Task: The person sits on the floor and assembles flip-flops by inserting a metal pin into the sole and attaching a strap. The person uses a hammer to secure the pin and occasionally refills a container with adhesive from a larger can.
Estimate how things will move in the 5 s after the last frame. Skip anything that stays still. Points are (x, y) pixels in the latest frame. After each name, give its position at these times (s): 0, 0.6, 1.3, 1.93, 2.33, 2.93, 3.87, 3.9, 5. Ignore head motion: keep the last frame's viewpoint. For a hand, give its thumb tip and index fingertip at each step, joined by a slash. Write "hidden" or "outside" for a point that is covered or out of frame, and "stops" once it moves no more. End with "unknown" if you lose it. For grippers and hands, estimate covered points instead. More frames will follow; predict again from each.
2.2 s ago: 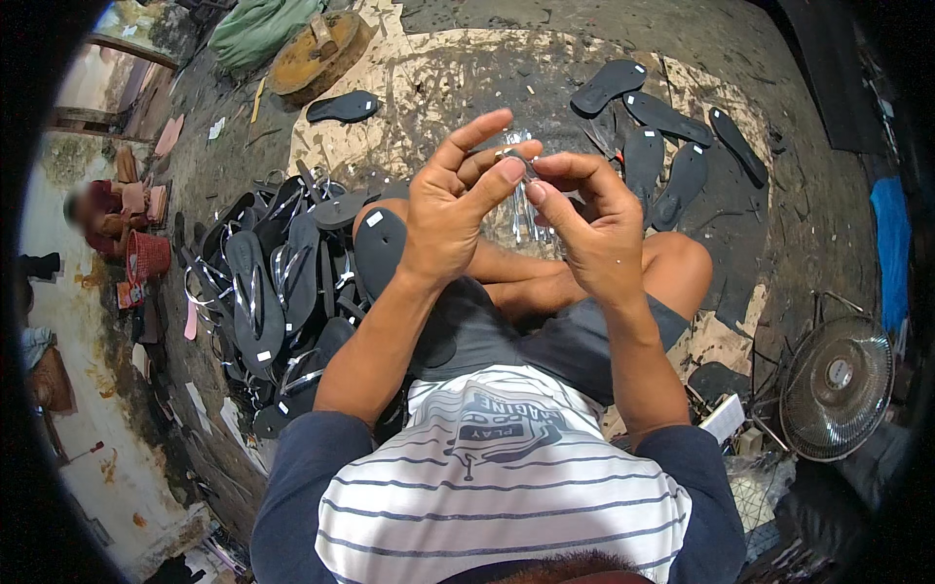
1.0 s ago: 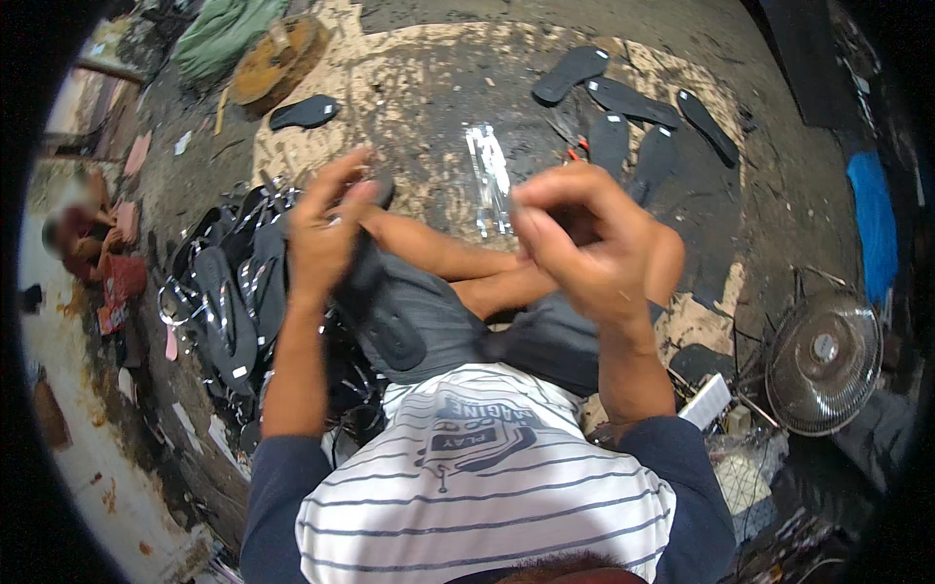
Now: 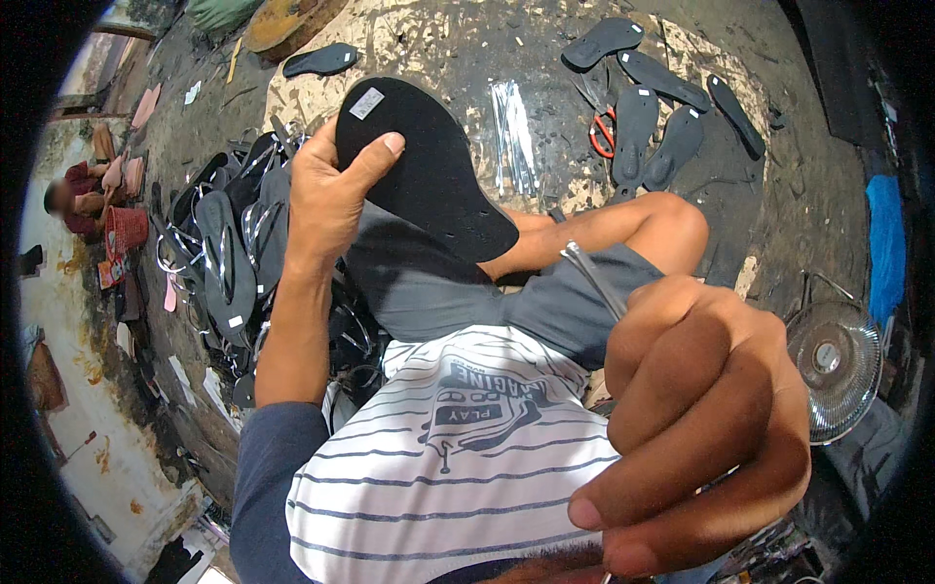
black flip-flop sole: (424, 168) (443, 153) (443, 120) (473, 119) (476, 114) (484, 81) (489, 113) (473, 126) (462, 80)
clear plastic strap: (596, 282) (581, 258) (486, 136) (501, 110) (504, 108) (531, 12) (496, 205) (492, 220) (473, 167)
left hand: (394, 137)/(393, 114) (419, 123)/(416, 100) (448, 126)/(443, 104) (476, 127)/(472, 75) (480, 121)/(477, 72) (444, 93)/(452, 81) (404, 59)/(440, 53) (418, 58)/(457, 54) (484, 104)/(485, 85)
right hand: (631, 560)/(640, 542) (598, 363)/(603, 312) (471, 137)/(489, 124) (488, 115)/(504, 105) (501, 110)/(510, 99) (532, 126)/(518, 134) (533, 132)/(511, 123) (519, 142)/(497, 131) (515, 85)/(535, 83)

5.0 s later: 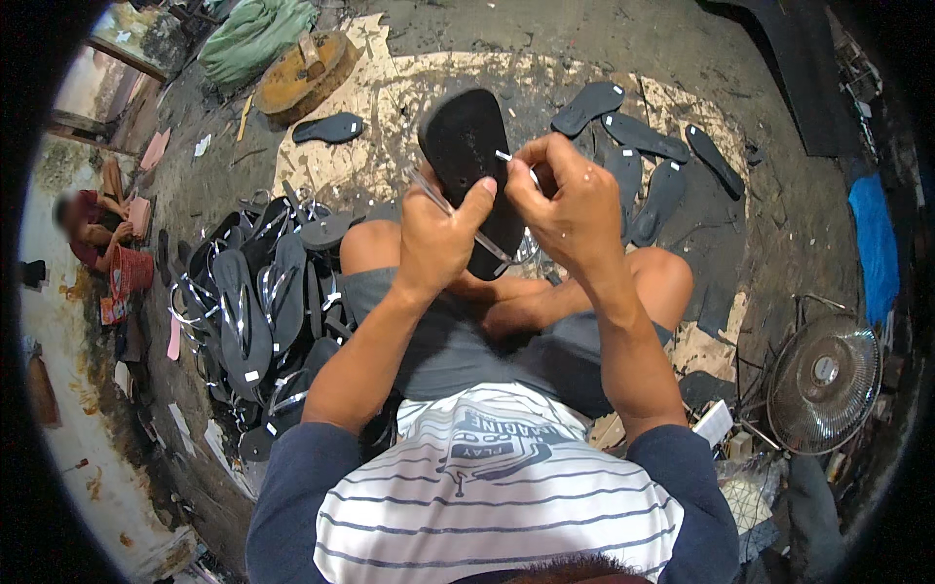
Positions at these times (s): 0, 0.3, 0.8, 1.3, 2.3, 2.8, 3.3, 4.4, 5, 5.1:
black flip-flop sole: (475, 168) (479, 159) (471, 164) (473, 161) (466, 154) (453, 196) (459, 167) (470, 166) (440, 154) (445, 168)
clear plastic strap: (482, 241) (456, 220) (462, 225) (497, 237) (484, 249) (478, 256) (481, 256) (475, 180) (463, 172) (469, 179)
left hand: (490, 185)/(490, 166) (491, 190)/(483, 170) (489, 189)/(479, 167) (486, 187)/(479, 167) (465, 183)/(450, 150) (463, 197)/(449, 171) (476, 203)/(422, 142) (463, 193)/(450, 152) (405, 160)/(402, 136) (370, 162)/(377, 134)
right hand: (516, 167)/(532, 164) (509, 162)/(526, 158) (500, 161)/(508, 151) (502, 163)/(504, 159) (481, 159)/(488, 153) (480, 174)/(487, 166) (448, 206)/(460, 191) (479, 192)/(487, 177) (507, 229)/(501, 225) (532, 224)/(523, 221)

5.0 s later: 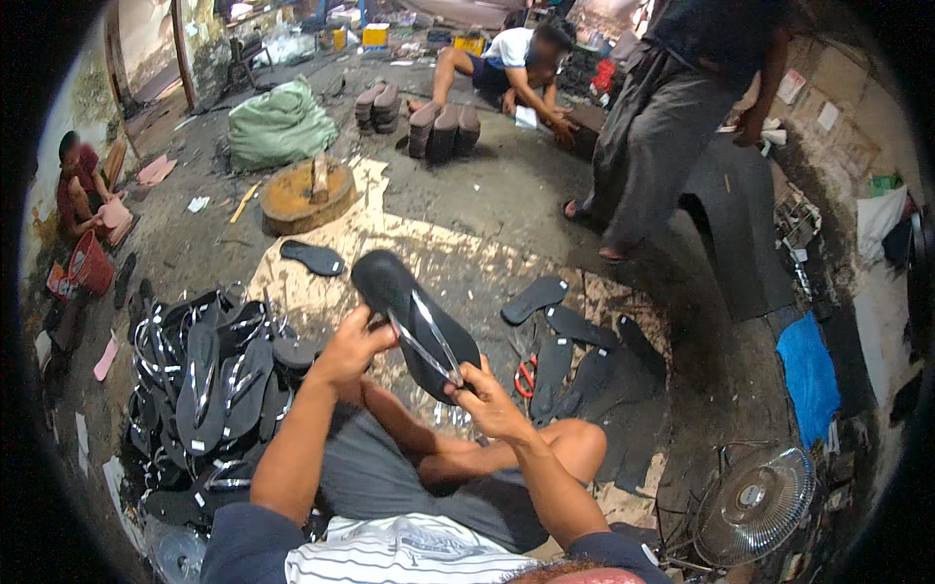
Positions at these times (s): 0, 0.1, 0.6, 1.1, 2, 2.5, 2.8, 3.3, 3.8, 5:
black flip-flop sole: (535, 299) (535, 299) (535, 299) (535, 299) (545, 302) (517, 324) (483, 355) (375, 392) (367, 449) (367, 449)
clear plastic strap: hidden hidden hidden hidden hidden hidden hidden hidden (441, 332) (459, 359)
black flip-flop sole: (552, 377) (552, 377) (552, 377) (552, 377) (586, 322) (592, 342) (556, 363) stops
black flip-flop sole: (581, 328) (581, 328) (581, 328) (581, 328) (566, 286) (538, 287) (508, 342) stops
black flip-flop sole: (587, 383) (587, 383) (585, 389) (587, 380) (591, 304) (614, 308) (567, 358) stops
black flip-flop sole: (641, 347) (641, 347) (641, 347) (641, 347) (558, 324) (575, 312) (532, 342) stops
left hand: (392, 322)/(391, 301) (369, 316)/(375, 294) (123, 402)/(121, 396) (327, 339)/(325, 314) (527, 318)/(518, 307) (511, 333)/(492, 326) (476, 368)/(470, 364) (347, 346)/(340, 335) (403, 349)/(403, 324) (403, 357)/(407, 339)
right hand: (455, 394)/(450, 391) (474, 394)/(468, 390) (587, 354)/(592, 346) (581, 368)/(605, 346) (584, 348)/(596, 330) (587, 344)/(592, 338) (537, 338)/(541, 335) (476, 347)/(481, 349) (442, 359)/(440, 350) (468, 383)/(470, 368)

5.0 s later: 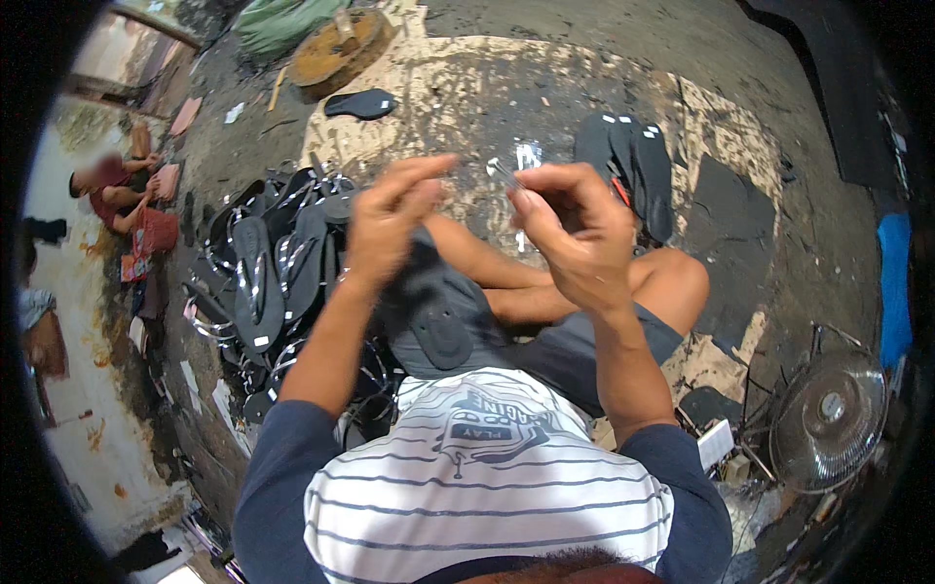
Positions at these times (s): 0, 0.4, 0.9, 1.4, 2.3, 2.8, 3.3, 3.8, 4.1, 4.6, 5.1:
black flip-flop sole: (428, 304) (430, 298) (454, 202) (444, 165) (458, 155) (467, 177) (464, 167) (426, 133) (523, 133) (513, 121) (438, 153)
clear plastic strap: (504, 175) (593, 315) (471, 181) (486, 179) (494, 156) (486, 140) (478, 126) (470, 111) (611, 166) (540, 170) (471, 221)
left hand: (442, 185)/(447, 161) (421, 261)/(407, 227) (450, 184)/(448, 157) (455, 179)/(451, 153) (470, 177)/(457, 133) (475, 189)/(466, 142) (472, 174)/(459, 126) (413, 136)/(420, 121) (458, 174)/(451, 146) (500, 213)/(513, 185) (403, 92)/(430, 82)
right hand: (521, 208)/(522, 187) (636, 510)/(626, 519) (486, 194)/(495, 183) (473, 182)/(486, 170) (485, 154)/(497, 145) (483, 172)/(490, 163) (485, 162)/(496, 154) (499, 155)/(516, 141) (546, 149)/(529, 156) (544, 149)/(528, 145) (487, 150)/(480, 134)

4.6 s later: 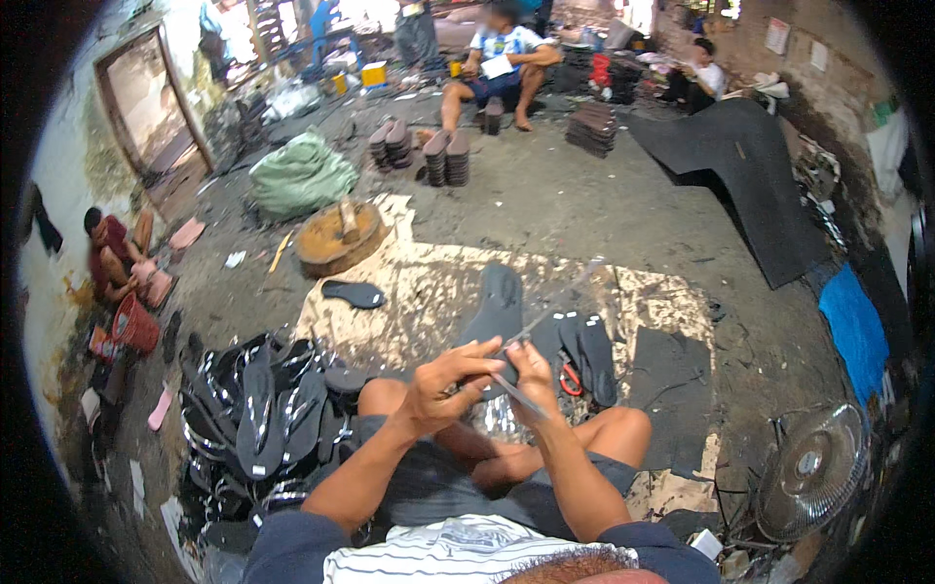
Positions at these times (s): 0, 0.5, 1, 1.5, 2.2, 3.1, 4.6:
black flip-flop sole: (492, 324) (446, 349) (455, 350) (462, 353) (477, 356) (475, 348) (270, 409)
clear plastic strap: (511, 358) (462, 395) (489, 395) (474, 409) (487, 365) (478, 400) (258, 409)
black flip-flop sole: (596, 358) (596, 358) (596, 358) (596, 358) (596, 358) (596, 358) (389, 430)
left hand: (487, 386)/(496, 367) (423, 297)/(439, 291) (449, 329)/(446, 312) (474, 358)/(475, 347) (487, 376)/(473, 316) (467, 364)/(470, 332) (368, 418)/(358, 395)
right hand: (513, 344)/(501, 342) (476, 344)/(469, 333) (515, 316)/(525, 304) (489, 343)/(498, 337) (477, 344)/(479, 340) (474, 360)/(483, 355) (502, 370)/(510, 370)

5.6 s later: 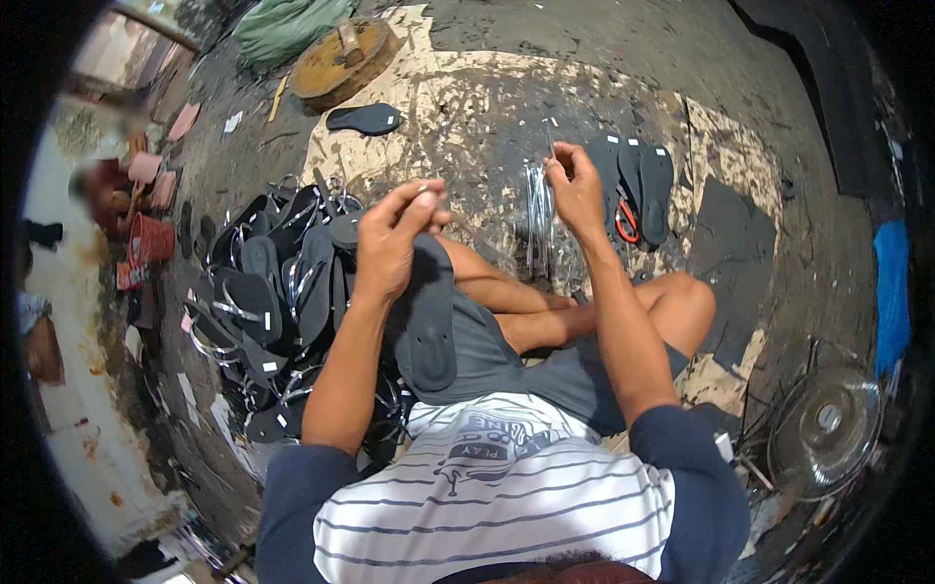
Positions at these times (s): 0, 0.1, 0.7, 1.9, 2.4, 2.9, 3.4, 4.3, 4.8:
black flip-flop sole: (425, 314) (425, 314) (425, 314) (487, 250) (480, 220) (488, 205) (499, 196) (478, 172) (582, 184)
clear plastic strap: (552, 150) (458, 159) (472, 169) (500, 226) (498, 205) (496, 188) (520, 199) (509, 128) (573, 161)
left hand: (428, 195)/(437, 182) (455, 168)/(461, 152) (455, 188)/(455, 156) (468, 223)/(469, 207) (482, 225)/(478, 201) (494, 215)/(485, 169) (489, 217)/(485, 153) (440, 159)/(449, 145) (515, 200)/(514, 176)
right hand: (552, 163)/(552, 148) (544, 169)/(537, 136) (487, 205)/(489, 183) (518, 243)/(523, 229) (501, 235)/(517, 224) (506, 202)/(516, 192) (501, 197)/(514, 188) (551, 200)/(547, 203) (574, 187)/(558, 203)

